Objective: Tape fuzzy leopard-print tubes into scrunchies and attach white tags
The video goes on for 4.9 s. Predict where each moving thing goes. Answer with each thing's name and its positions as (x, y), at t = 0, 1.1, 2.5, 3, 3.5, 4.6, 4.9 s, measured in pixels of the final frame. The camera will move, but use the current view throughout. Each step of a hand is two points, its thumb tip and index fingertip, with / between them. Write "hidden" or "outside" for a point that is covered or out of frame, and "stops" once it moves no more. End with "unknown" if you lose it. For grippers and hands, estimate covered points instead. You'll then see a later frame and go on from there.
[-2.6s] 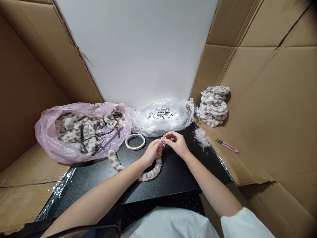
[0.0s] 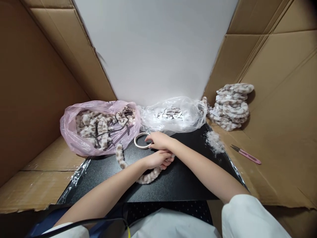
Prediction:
fuzzy leopard-print tube: (143, 179) (126, 167) stops
white tape roll: (143, 140) (171, 139) (177, 145) (182, 144) (183, 146) (180, 144) (178, 145)
white oblong tag: hidden (151, 131) (168, 142) (170, 143) (168, 140) stops
left hand: (175, 158)/(171, 159) (160, 138)/(162, 140) (174, 152)/(172, 156) (175, 152)/(178, 153) (173, 151)/(176, 154) stops
right hand: (149, 147)/(146, 144) (182, 135)/(178, 138) (181, 137)/(178, 135) (185, 131)/(181, 138) (187, 131)/(191, 143) (187, 133)/(187, 140) (183, 136)/(180, 138)

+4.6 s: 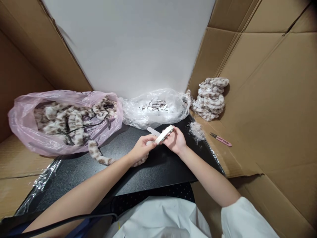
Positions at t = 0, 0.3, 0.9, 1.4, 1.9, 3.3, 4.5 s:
fuzzy leopard-print tube: (108, 161) (108, 162) (108, 161) (109, 161) (107, 161) (100, 162) (119, 164)
white tape roll: (164, 135) (163, 135) (154, 137) (153, 138) (153, 138) (153, 137) hidden
left hand: (159, 143)/(161, 145) (159, 142)/(159, 145) (160, 143)/(158, 143) (159, 145)/(157, 145) (159, 146)/(158, 146) (154, 146)/(150, 150) (146, 138)/(144, 146)
right hand: (171, 125)/(172, 131) (168, 127)/(165, 130) (161, 138)/(160, 137) (158, 141)/(160, 142) (160, 139)/(161, 141) (182, 150)/(185, 148) (152, 143)/(153, 144)

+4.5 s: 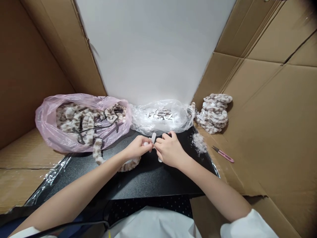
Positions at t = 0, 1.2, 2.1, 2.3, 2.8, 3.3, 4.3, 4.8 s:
fuzzy leopard-print tube: (124, 167) (128, 168) (130, 166) (129, 166) (131, 166) (130, 166) (113, 161) (112, 161)
white oblong tag: (154, 138) (161, 142) (160, 150) (160, 150) hidden hidden (162, 156) (161, 155)
left hand: (151, 145)/(148, 152) (153, 145)/(157, 134) (158, 142)/(157, 144) (159, 146)/(155, 142) (162, 149)/(159, 154) (158, 140)/(161, 149) (162, 145)/(157, 144) (162, 145)/(160, 145)
right hand: (157, 150)/(157, 151) (158, 143)/(172, 121) (162, 141)/(174, 123) (162, 141)/(174, 124) (161, 142)/(174, 126) (162, 143)/(173, 125) (158, 148)/(157, 154) (158, 147)/(159, 153)

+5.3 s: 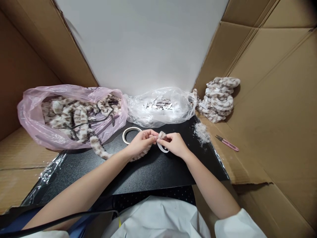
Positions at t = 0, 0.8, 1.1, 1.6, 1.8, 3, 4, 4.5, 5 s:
fuzzy leopard-print tube: (107, 156) (112, 156) (116, 157) (116, 157) (116, 156) (112, 160) (132, 161) (132, 161) (127, 160)
white oblong tag: (161, 147) (163, 151) (167, 150) (171, 148) (168, 149) (167, 148) hidden hidden hidden
left hand: (161, 137)/(160, 138) (161, 144)/(167, 147) (163, 146)/(168, 148) (163, 142)/(165, 143) (163, 142)/(165, 143) (163, 141)/(162, 141) (160, 143)/(157, 146) (159, 142)/(155, 145) (160, 141)/(157, 144)
right hand: (158, 141)/(167, 146) (160, 141)/(160, 144) (162, 143)/(162, 136) (161, 137)/(167, 129) (162, 136)/(166, 130) (159, 141)/(164, 135) (164, 143)/(162, 141) stops

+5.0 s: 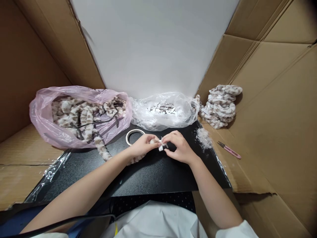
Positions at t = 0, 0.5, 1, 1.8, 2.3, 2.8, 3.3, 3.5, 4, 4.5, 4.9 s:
fuzzy leopard-print tube: (130, 162) (112, 159) (110, 157) (130, 162) (131, 161) (130, 161) (129, 154) (127, 158) (110, 156) (114, 156) (120, 153)
white oblong tag: hidden (163, 150) (170, 153) hidden hidden (161, 144) (157, 146) (164, 140) (162, 144) (160, 154) (163, 141)
left hand: (163, 144)/(160, 147) (160, 149)/(161, 149) (160, 150)/(161, 149) (161, 140)/(162, 149) (161, 141)/(161, 143) (162, 139)/(162, 140) (163, 138)/(161, 140) (164, 144)/(160, 149) (159, 151)/(157, 155) (159, 147)/(159, 149) (159, 149)/(163, 150)
right hand: (167, 148)/(163, 146) (165, 150)/(162, 145) (164, 146)/(166, 144) (164, 149)/(167, 145) (163, 145)/(167, 146) (162, 149)/(166, 145) (155, 149)/(155, 147) (153, 149)/(158, 149) (159, 146)/(157, 146) (168, 135)/(167, 135) (162, 140)/(164, 142)

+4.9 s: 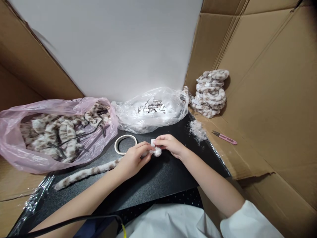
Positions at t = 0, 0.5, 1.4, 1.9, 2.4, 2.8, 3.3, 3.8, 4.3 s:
fuzzy leopard-print tube: (105, 167) (106, 167) (104, 168) (102, 168) (99, 169) (96, 171) (94, 172) (96, 171) (98, 170)
white oblong tag: (153, 143) (154, 143) hidden hidden hidden hidden hidden (148, 155) (150, 158)
left hand: (150, 153)/(156, 152) (152, 154)/(158, 153) (152, 153)/(152, 154) (152, 151)/(145, 149) (150, 150)/(146, 150) stops
right hand: (151, 143)/(154, 144) (153, 142)/(158, 134) (151, 144)/(157, 136) (150, 151)/(151, 145) (150, 155)/(147, 151) (151, 155)/(148, 153) (153, 154)/(148, 148) (153, 152)/(148, 153) (152, 151)/(151, 152)

